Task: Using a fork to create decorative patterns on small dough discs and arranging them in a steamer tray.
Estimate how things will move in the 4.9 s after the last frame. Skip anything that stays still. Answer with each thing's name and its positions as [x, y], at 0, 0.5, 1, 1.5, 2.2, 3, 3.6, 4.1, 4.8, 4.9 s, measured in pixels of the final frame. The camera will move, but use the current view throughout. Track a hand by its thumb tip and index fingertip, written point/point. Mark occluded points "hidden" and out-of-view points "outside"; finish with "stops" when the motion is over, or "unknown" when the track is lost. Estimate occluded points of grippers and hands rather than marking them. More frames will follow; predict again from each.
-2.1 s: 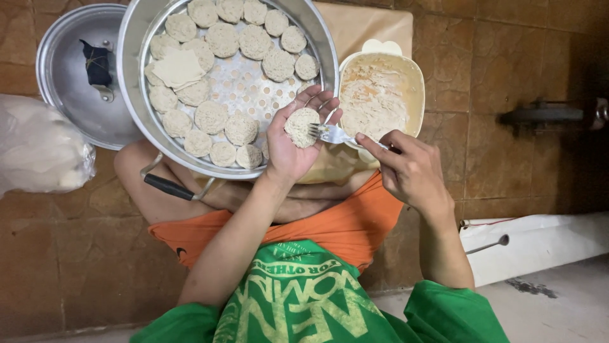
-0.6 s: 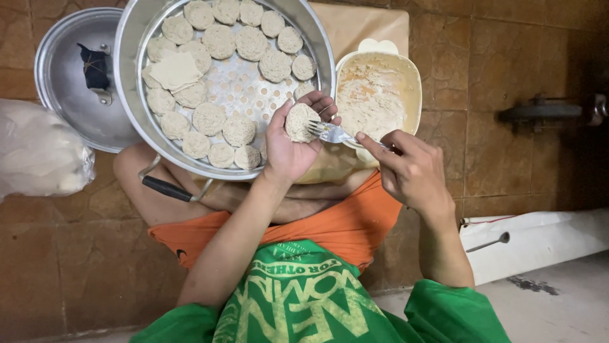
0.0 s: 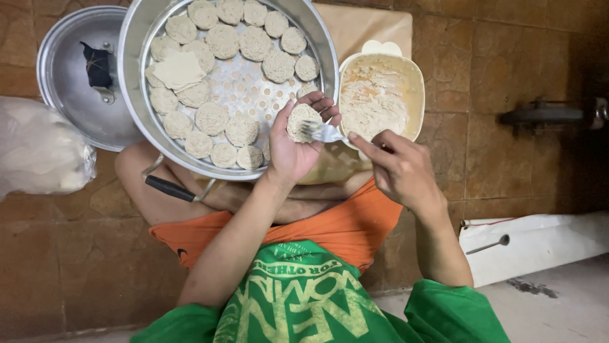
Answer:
metal fork: [343, 138] [341, 136] [342, 135] [345, 136] [337, 131] [345, 133] [346, 141] [349, 148] [356, 144] [355, 144]
left hand: [292, 102]/[319, 94] [289, 103]/[318, 95] [290, 107]/[304, 87] [286, 101]/[310, 89] [291, 102]/[315, 93] [289, 103]/[313, 91] [288, 103]/[308, 90] stops
right hand: [377, 151]/[352, 142] [376, 147]/[350, 139] [380, 145]/[353, 140] [384, 146]/[356, 138] [374, 147]/[347, 137] [379, 147]/[356, 139] [380, 154]/[355, 147] [382, 159]/[355, 149] [393, 154]/[364, 144] [392, 157]/[365, 146]

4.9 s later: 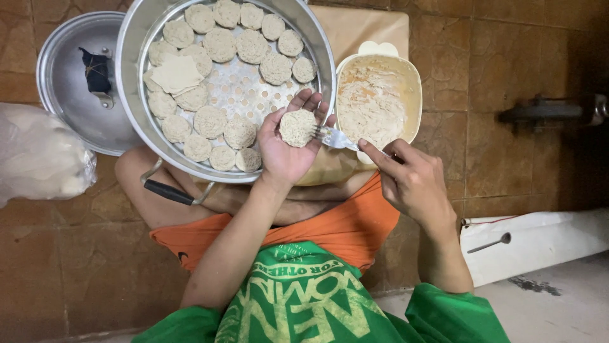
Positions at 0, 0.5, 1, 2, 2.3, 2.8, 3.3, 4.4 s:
metal fork: [352, 146] [332, 136] [334, 141] [346, 141] [331, 144] [328, 148] [344, 144] [351, 148]
right hand: [389, 158]/[362, 148] [361, 155]/[338, 141] [366, 156]/[343, 146] [381, 155]/[355, 146] [366, 158]/[338, 149] [363, 158]/[335, 152] [383, 155]/[353, 148] [388, 163]/[358, 153]

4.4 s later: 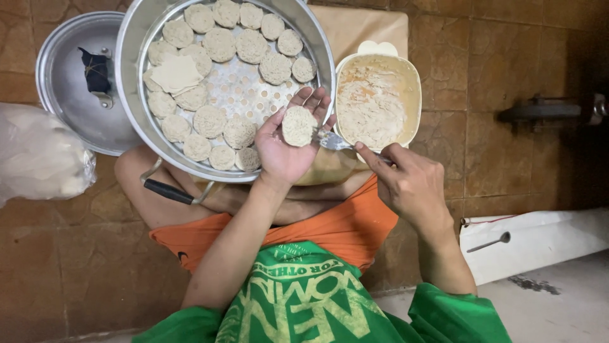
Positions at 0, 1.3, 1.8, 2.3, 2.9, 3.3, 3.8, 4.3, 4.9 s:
metal fork: [351, 147] [351, 149] [349, 141] [352, 139] [361, 140] [396, 123] [382, 124] [374, 122] [373, 125]
left hand: [283, 110]/[307, 89] [285, 103]/[309, 90] [287, 106]/[312, 93] [289, 106]/[318, 92] [285, 105]/[312, 89] [287, 106]/[303, 90] [283, 104]/[306, 92] stops
right hand: [388, 162]/[359, 152] [386, 164]/[360, 153] [384, 158]/[359, 147] [388, 155]/[360, 142] [398, 157]/[371, 144] [419, 133]/[408, 129] [394, 133]/[402, 135] [392, 130]/[397, 132] [391, 133]/[391, 134]

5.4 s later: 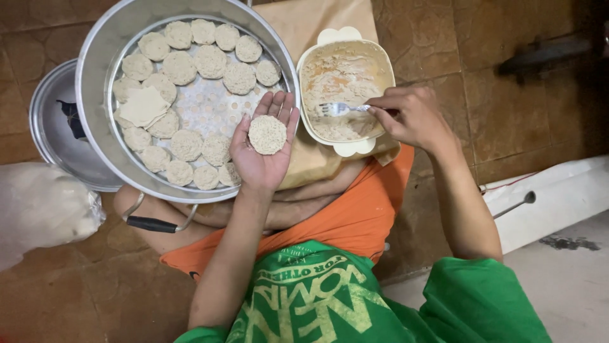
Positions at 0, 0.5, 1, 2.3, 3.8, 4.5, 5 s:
metal fork: [356, 109] [313, 136] [319, 133] [318, 141] stops
left hand: [248, 116]/[270, 95] [252, 116]/[276, 96] stops
right hand: [373, 112]/[363, 106] [348, 140]/[319, 135] [357, 138]/[329, 135] [355, 150]/[327, 143] [362, 148]/[327, 142] [357, 152]/[321, 144] [356, 152]/[322, 143]

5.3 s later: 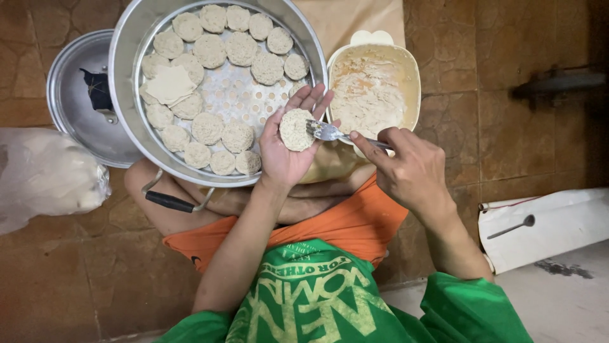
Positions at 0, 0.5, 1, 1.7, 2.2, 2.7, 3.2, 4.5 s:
metal fork: [346, 136] [349, 138] [332, 144] [340, 139] [331, 142] [344, 138] [330, 143] [324, 147]
left hand: [282, 106]/[309, 86] [280, 108]/[307, 92] [285, 109]/[309, 93] [282, 112]/[309, 91] [291, 115]/[311, 96] stops
right hand: [386, 151]/[354, 136] [391, 145]/[358, 137] [366, 165]/[338, 150] [379, 154]/[348, 143] [364, 164]/[337, 149] [379, 156]/[352, 142] [363, 164]/[338, 150] [358, 169]/[330, 152]

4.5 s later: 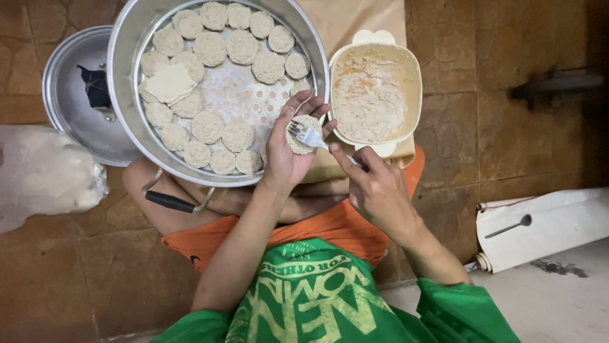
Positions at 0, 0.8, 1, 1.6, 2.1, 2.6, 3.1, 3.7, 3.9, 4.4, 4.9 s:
metal fork: [325, 147] [344, 147] [341, 152] [336, 149] [342, 148] [336, 151] [332, 142] [339, 142] [341, 144] [346, 146] [346, 146]
left hand: [292, 111]/[307, 93] [279, 109]/[300, 88] [280, 109]/[305, 90] [282, 109]/[304, 91] [281, 108]/[303, 90] [281, 108]/[305, 91] [287, 110]/[304, 90] [285, 120]/[301, 82] [282, 109]/[301, 86] [281, 110]/[298, 85] [281, 110]/[296, 87]
right hand: [359, 169]/[331, 152] [381, 160]/[352, 152] [379, 164]/[348, 153] [376, 168]/[342, 152] [379, 166]/[347, 150] [374, 171]/[343, 155] [367, 162]/[338, 148] [375, 158]/[345, 147] [380, 160]/[348, 148] [379, 159]/[351, 148] [384, 158]/[353, 149]

